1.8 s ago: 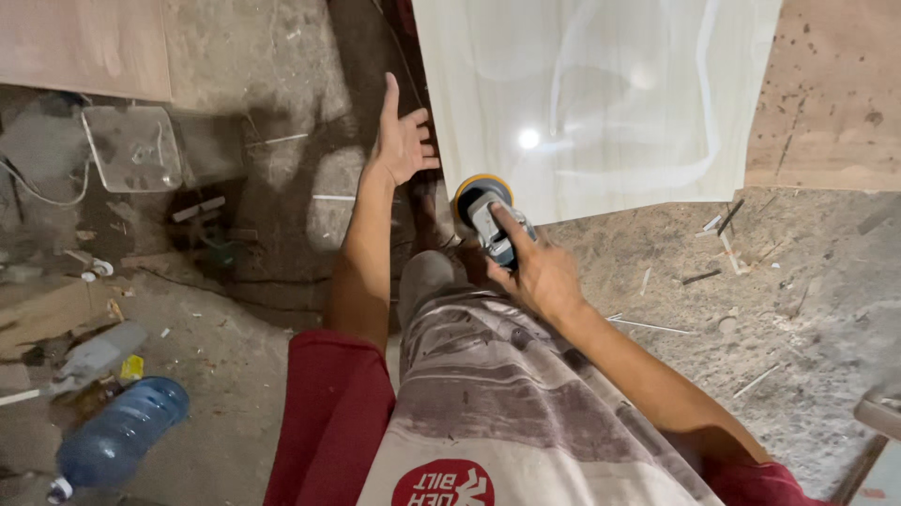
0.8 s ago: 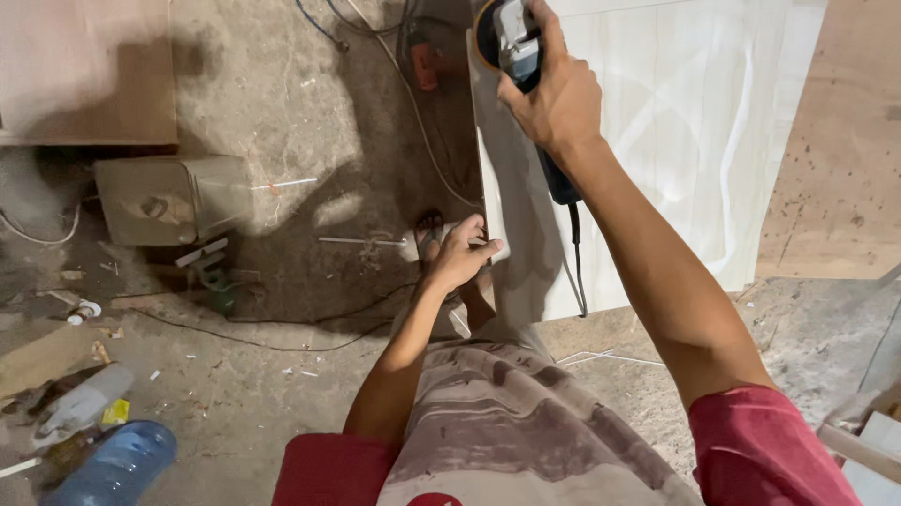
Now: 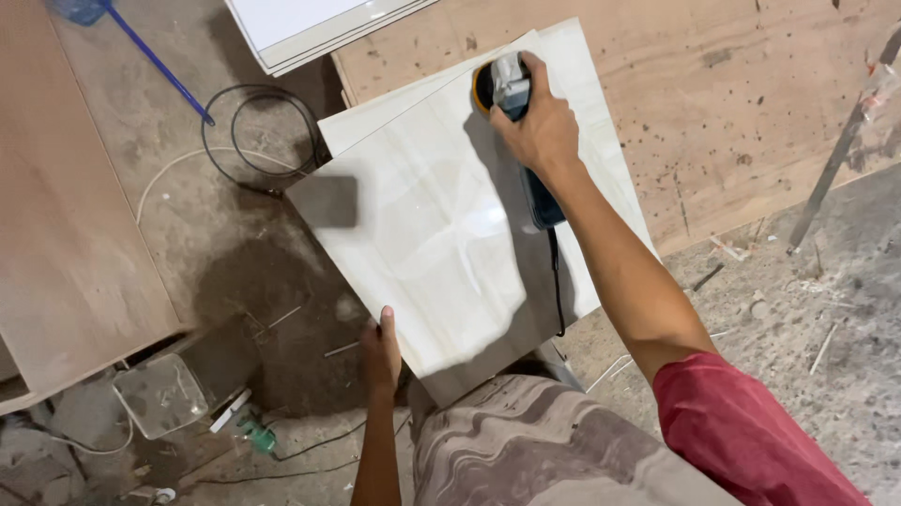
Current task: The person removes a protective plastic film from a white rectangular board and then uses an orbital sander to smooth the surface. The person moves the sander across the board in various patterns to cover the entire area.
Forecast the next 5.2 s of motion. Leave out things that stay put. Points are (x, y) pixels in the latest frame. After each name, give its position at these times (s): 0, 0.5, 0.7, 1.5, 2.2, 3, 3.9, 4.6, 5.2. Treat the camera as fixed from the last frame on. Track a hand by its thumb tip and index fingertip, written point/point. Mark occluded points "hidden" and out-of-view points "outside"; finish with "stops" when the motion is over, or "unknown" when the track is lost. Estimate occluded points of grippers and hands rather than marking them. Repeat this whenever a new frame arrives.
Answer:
blue sander with yellow disc: (524, 129) (610, 205) (633, 281) (467, 456) (428, 424) (500, 431) (694, 325) (654, 307) (634, 247)
white wood-grain board: (458, 228) (464, 217) (471, 217) (488, 284) (474, 296) (472, 267) (548, 230) (490, 258) (481, 257)
left hand: (388, 313)/(377, 323) (392, 307)/(400, 318) (394, 309)/(387, 314) (388, 304)/(390, 304) (306, 370)/(353, 341) (409, 345)/(405, 338) (583, 342)/(579, 295) (493, 390)/(532, 341) (486, 372)/(535, 343)
right hand: (491, 116)/(523, 62) (583, 196)/(615, 147) (608, 268)/(648, 227) (452, 478)/(453, 423) (414, 440)/(414, 382) (485, 438)/(502, 385) (680, 327)/(706, 283) (640, 327)/(625, 276) (619, 270)/(608, 219)

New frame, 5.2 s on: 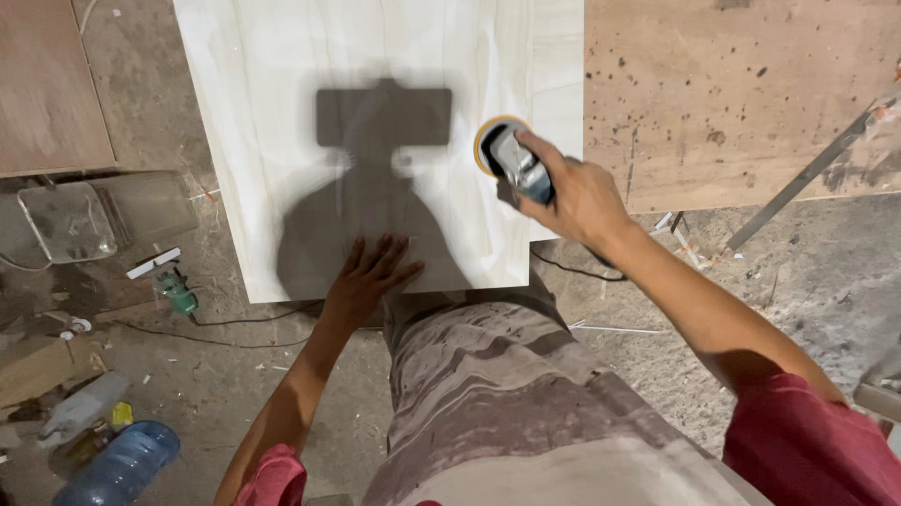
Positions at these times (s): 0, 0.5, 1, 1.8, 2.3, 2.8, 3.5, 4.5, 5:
blue sander with yellow disc: (538, 183) (561, 118) (482, 125) (364, 274) (244, 247) (226, 215) (257, 251) (460, 276) (732, 382)
white wood-grain board: (363, 141) (368, 137) (365, 145) (339, 164) (331, 151) (336, 143) (336, 143) (380, 156) (386, 192)
left hand: (374, 282)/(423, 264) (369, 272)/(418, 264) (389, 282)/(408, 252) (262, 289)/(254, 262) (243, 288)/(265, 270) (188, 306)/(249, 273) (187, 283)/(257, 262) (356, 284)/(370, 243) (265, 301)/(280, 264)
right hand: (514, 204)/(521, 142) (529, 113)/(547, 46) (449, 131)/(454, 52) (353, 284)/(353, 226) (234, 258)/(208, 198) (209, 236)/(197, 172) (245, 262)/(238, 197) (424, 256)/(468, 201) (763, 366)/(845, 378)

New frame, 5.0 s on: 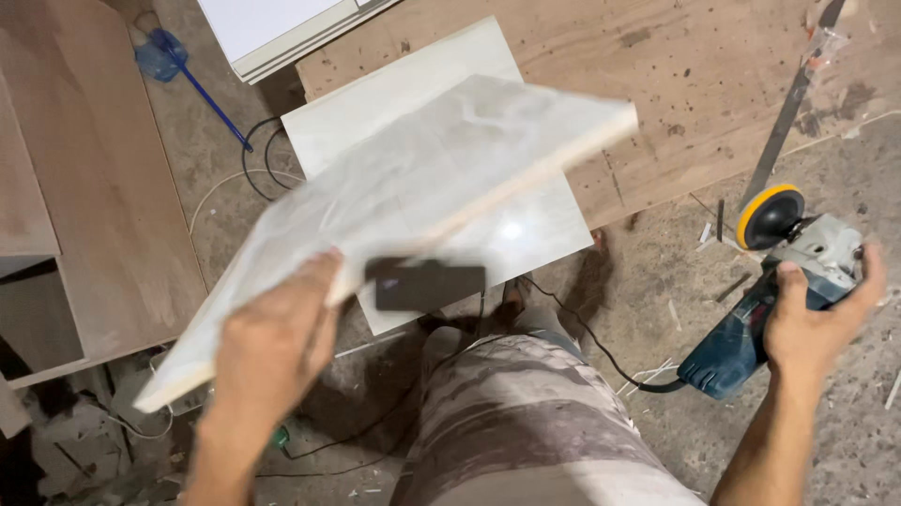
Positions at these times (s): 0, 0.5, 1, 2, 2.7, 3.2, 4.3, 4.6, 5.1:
blue sander with yellow disc: (771, 295) (768, 280) (544, 248) (297, 194) (437, 117) (416, 219) (555, 252) (496, 322) (562, 327)
white wood-grain board: (401, 204) (383, 184) (426, 219) (396, 210) (409, 207) (418, 197) (431, 200) (436, 208) (444, 206)
left hand: (332, 285)/(338, 258) (244, 178)/(237, 221) (364, 293)/(329, 289) (341, 268)/(324, 269) (357, 269)/(340, 275) (353, 249)/(334, 264) (352, 259)/(322, 259) (368, 249)/(339, 258) (349, 267)/(329, 268)
right hand: (791, 268)/(867, 246) (787, 254)/(848, 226) (510, 224)/(545, 175) (281, 198)/(277, 151) (417, 106)/(438, 62) (399, 226)/(412, 179) (531, 246)/(573, 213) (473, 314)/(499, 293) (540, 323)/(586, 293)

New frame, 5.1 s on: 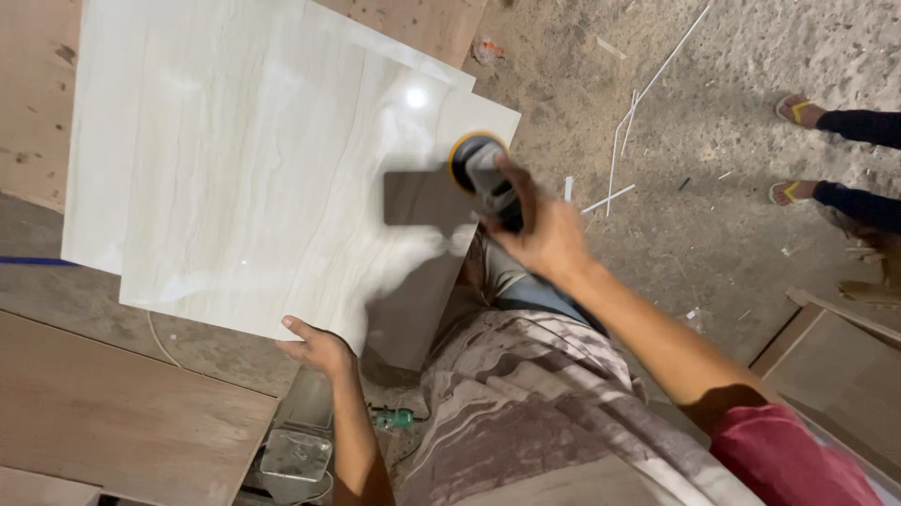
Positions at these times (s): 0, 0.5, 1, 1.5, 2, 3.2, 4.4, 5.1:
blue sander with yellow disc: (510, 211) (513, 218) (447, 356) (425, 418) (428, 360) (252, 386) (285, 305) (147, 225)
white wood-grain board: (310, 183) (300, 197) (320, 253) (316, 287) (316, 316) (319, 254) (290, 252) (242, 243)
left hand: (288, 327)/(278, 337) (288, 327)/(278, 343) (279, 326)/(273, 331) (284, 313)/(276, 307) (275, 334)/(273, 321) (372, 363)/(367, 342) (356, 367)/(372, 358) (289, 325)/(270, 337)
right hand: (488, 225)/(503, 158) (491, 234)/(502, 170) (432, 375)/(426, 323) (414, 437)/(410, 387) (405, 369)/(409, 323) (237, 397)/(194, 365) (287, 327)/(231, 293) (129, 248)/(86, 186)

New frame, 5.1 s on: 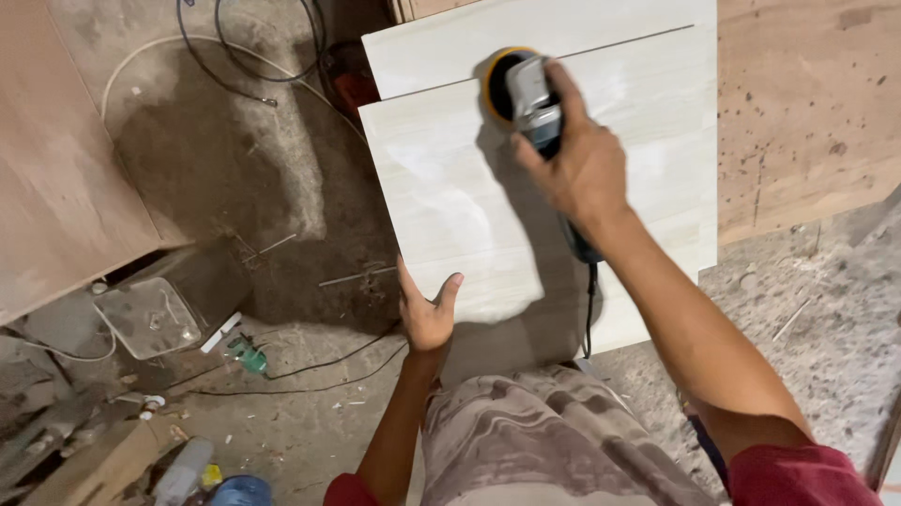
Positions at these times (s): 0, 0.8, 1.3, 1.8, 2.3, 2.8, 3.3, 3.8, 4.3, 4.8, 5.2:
blue sander with yellow disc: (545, 143) (583, 238) (694, 112) (716, 203) (731, 226) (610, 302) (657, 287) (459, 359) (545, 395) (456, 338) (439, 297)
white wood-grain board: (542, 211) (542, 196) (535, 195) (528, 193) (543, 201) (553, 216) (537, 218) (537, 236) stops
left hand: (455, 279)/(397, 257) (456, 267)/(396, 246) (457, 263)/(398, 248) (449, 261)/(393, 250) (470, 261)/(402, 249) (462, 258)/(403, 250) (418, 264)/(394, 247) (341, 320)/(393, 290) (340, 327)/(404, 302) (334, 338)/(404, 312) (338, 343)/(407, 314)
right hand: (509, 139)/(545, 69) (561, 250)/(572, 190) (665, 111)/(721, 41) (693, 202)/(736, 151) (703, 224)/(751, 167) (594, 315)/(599, 257) (627, 275)/(674, 224) (449, 377)/(448, 318) (521, 387)/(553, 346) (431, 342)/(439, 288) (413, 290)/(418, 239)

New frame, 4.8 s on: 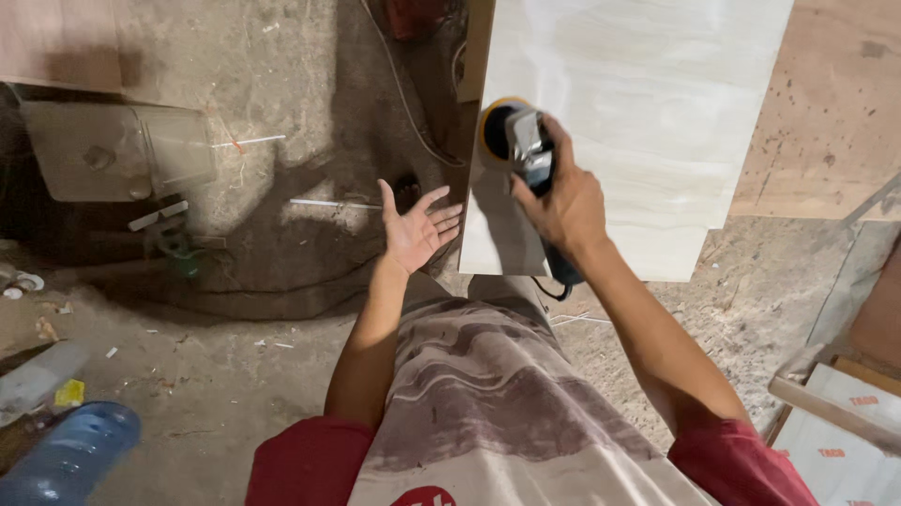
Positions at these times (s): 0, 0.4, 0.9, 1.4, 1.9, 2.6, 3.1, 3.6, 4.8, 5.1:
blue sander with yellow disc: (536, 180) (552, 114) (513, 296) (616, 330) (684, 333) (610, 298) (598, 127) (724, 60) (726, 6) (763, 24)
white wood-grain board: (605, 134) (605, 134) (605, 134) (591, 174) (566, 148) (588, 142) (596, 122) (592, 102) (611, 95) (617, 90)
left hand: (374, 179)/(447, 183) (379, 184)/(449, 186) (380, 182)/(446, 188) (504, 216)/(483, 216) (466, 218)/(458, 229) (489, 238)/(475, 243) (489, 168)/(448, 166) (504, 119)/(489, 112) (518, 113)/(480, 105) (522, 113)/(481, 99)
right hand: (507, 181)/(542, 119) (527, 100)/(566, 34) (497, 315)/(518, 258) (600, 319)/(649, 287) (668, 313)/(719, 296) (585, 305)/(617, 257) (581, 119)/(626, 60) (722, 25)/outside outside outside

